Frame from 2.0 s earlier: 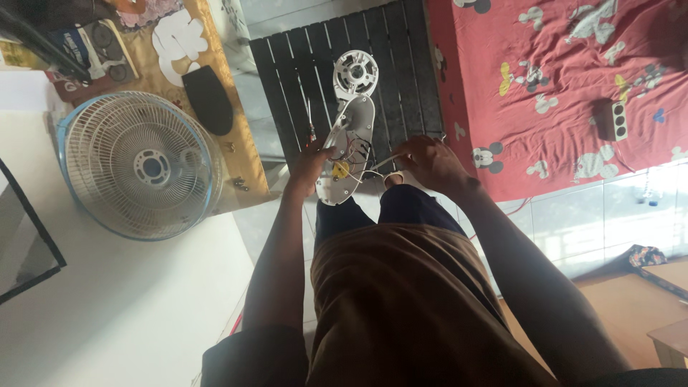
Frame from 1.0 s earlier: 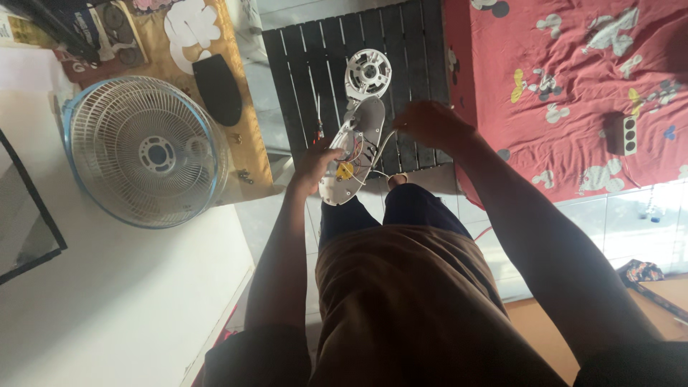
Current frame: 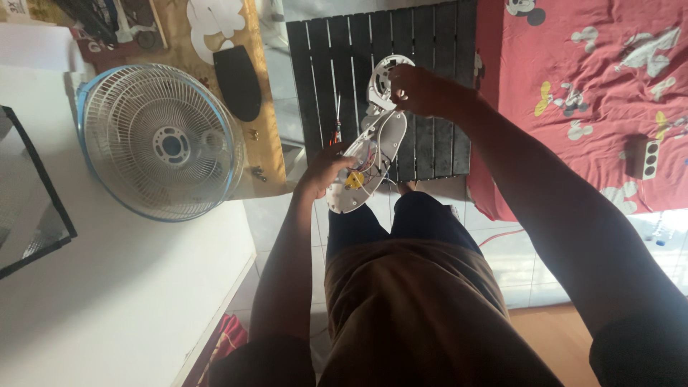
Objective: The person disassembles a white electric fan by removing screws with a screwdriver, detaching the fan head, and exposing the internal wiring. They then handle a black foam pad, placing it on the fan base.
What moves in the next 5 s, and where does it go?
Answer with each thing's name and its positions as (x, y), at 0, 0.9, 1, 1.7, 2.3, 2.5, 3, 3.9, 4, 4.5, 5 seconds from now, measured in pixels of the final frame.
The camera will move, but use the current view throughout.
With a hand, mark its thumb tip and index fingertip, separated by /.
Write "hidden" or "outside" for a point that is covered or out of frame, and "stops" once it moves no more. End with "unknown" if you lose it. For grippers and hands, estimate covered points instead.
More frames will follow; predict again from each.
right hand: (394, 111)/(395, 101) (399, 102)/(397, 99) (400, 103)/(396, 100) (397, 101)/(395, 100) (399, 103)/(396, 102) (393, 102)/(392, 101) (397, 107)/(397, 80) (374, 182)/(379, 181) (373, 182)/(379, 181) (368, 180)/(378, 179) (371, 178)/(387, 168)

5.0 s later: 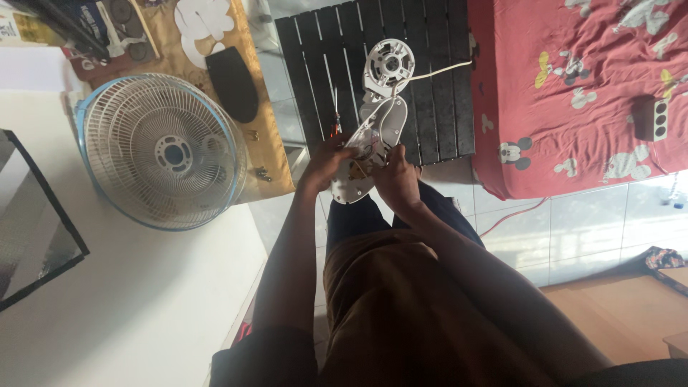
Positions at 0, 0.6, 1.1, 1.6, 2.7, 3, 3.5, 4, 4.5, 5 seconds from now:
white fan body with motor and wiring: (375, 128) (375, 126) (374, 127) (374, 125) (375, 125) (384, 124) (393, 131) (406, 130) stops
left hand: (356, 150)/(357, 135) (355, 146)/(356, 139) (353, 152)/(356, 141) (354, 147)/(355, 139) (355, 141)/(362, 135) (366, 149)/(365, 140) (378, 157)/(378, 147) (396, 158)/(391, 147) stops
right hand: (374, 166)/(388, 155) (377, 185)/(383, 161) (378, 181)/(379, 176) (372, 177)/(378, 157) (381, 153)/(385, 150) (393, 154)/(393, 148) (409, 156)/(406, 146) (422, 153)/(419, 149) (431, 141)/(421, 131) (425, 137)/(421, 131)

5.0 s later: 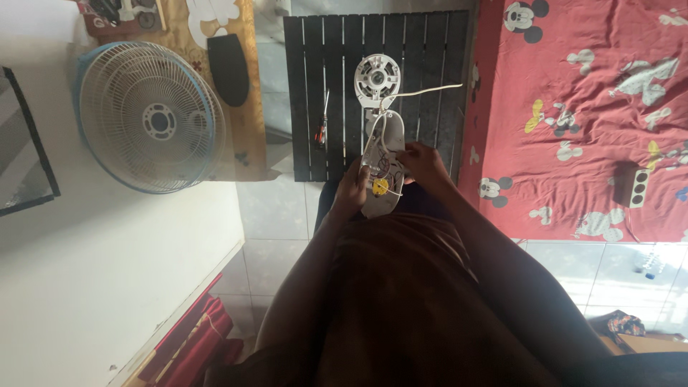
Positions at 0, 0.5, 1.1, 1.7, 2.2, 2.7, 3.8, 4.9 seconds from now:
left hand: (364, 167)/(368, 158) (380, 167)/(366, 147) (388, 159)/(369, 139) (378, 147)/(372, 141) (379, 145)/(370, 140) (380, 145)/(369, 130) (371, 167)/(357, 148) (370, 160)/(356, 150)
right hand: (400, 155)/(400, 148) (399, 162)/(395, 146) (398, 160)/(395, 148) (392, 159)/(401, 146) (387, 162)/(399, 150) (386, 161)/(397, 151) (377, 161)/(392, 148) (376, 158)/(389, 149)

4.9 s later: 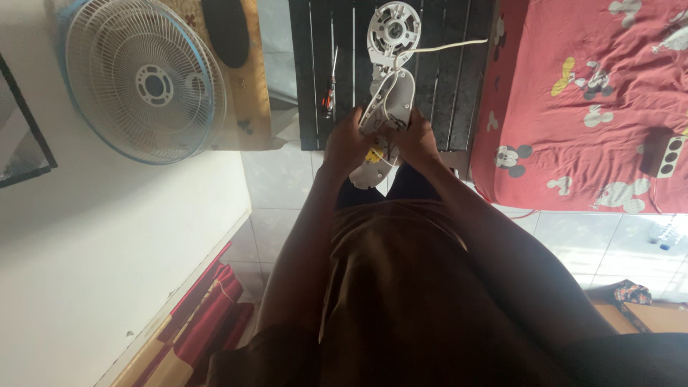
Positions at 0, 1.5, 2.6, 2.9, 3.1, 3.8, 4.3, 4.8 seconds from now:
left hand: (376, 132)/(362, 121) (340, 176)/(342, 171) (347, 189)/(348, 187) (352, 193)/(358, 191) (353, 191)/(357, 189) (340, 186)/(344, 180) (352, 171)/(351, 159) (357, 185)/(346, 163)
right hand: (384, 130)/(397, 120) (381, 126)/(399, 107) (381, 125)/(397, 103) (383, 125)/(396, 108) (386, 124)/(395, 110) (412, 108)/(397, 104) (398, 116)/(397, 87) (396, 114)/(392, 89)

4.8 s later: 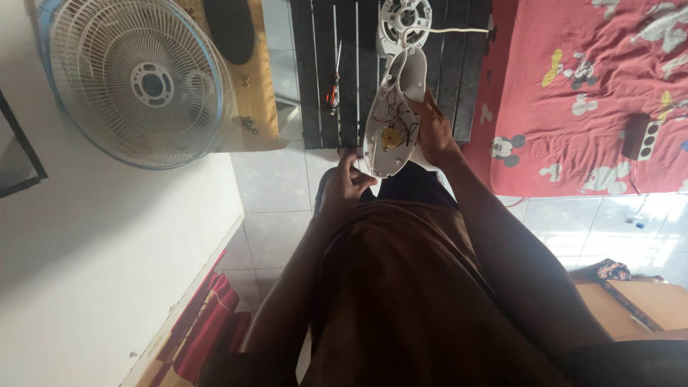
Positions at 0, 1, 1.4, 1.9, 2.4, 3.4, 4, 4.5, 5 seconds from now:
black foam pad: (229, 29) (229, 29) (229, 29) (229, 29) (237, 23) (288, 47) (419, 126) (391, 137) (393, 138)
left hand: (374, 180)/(360, 158) (391, 86)/(383, 69) (395, 88)/(384, 63) (272, 66)/(271, 72) (255, 62)/(255, 65) (286, 104)/(284, 101) (355, 156)/(354, 149) (369, 179)/(366, 174) (378, 174)/(363, 169)
right hand: (415, 105)/(407, 80) (407, 105)/(412, 83) (406, 106)/(413, 83) (416, 106)/(418, 94) (429, 122)/(420, 102) (421, 101)/(420, 93) (417, 123)/(408, 113) (430, 103)/(404, 113) (405, 118)/(408, 89)

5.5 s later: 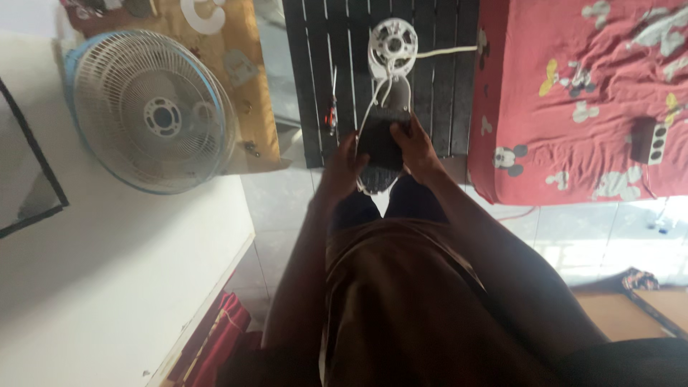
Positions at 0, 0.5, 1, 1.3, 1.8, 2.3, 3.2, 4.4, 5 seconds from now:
white fan body with motor and wiring: (388, 103) (386, 105) (386, 102) (387, 104) (389, 107) (389, 104) (380, 99) (372, 95) (384, 94)
black foam pad: (382, 147) (378, 149) (378, 145) (379, 147) (380, 149) (383, 147) (373, 145) (359, 136) (378, 140)
left hand: (369, 157)/(355, 129) (376, 163)/(361, 124) (378, 164)/(361, 120) (379, 169)/(361, 119) (377, 163)/(363, 126) (375, 143)/(368, 133) (352, 140)/(348, 139) (259, 153)/(260, 157) (356, 121)/(354, 114)
right hand: (392, 126)/(396, 105) (386, 130)/(395, 99) (386, 140)/(396, 103) (386, 137)/(397, 100) (385, 145)/(392, 115) (384, 152)/(386, 130) (379, 153)/(385, 133) (372, 140)/(376, 125) (379, 141)/(385, 121)

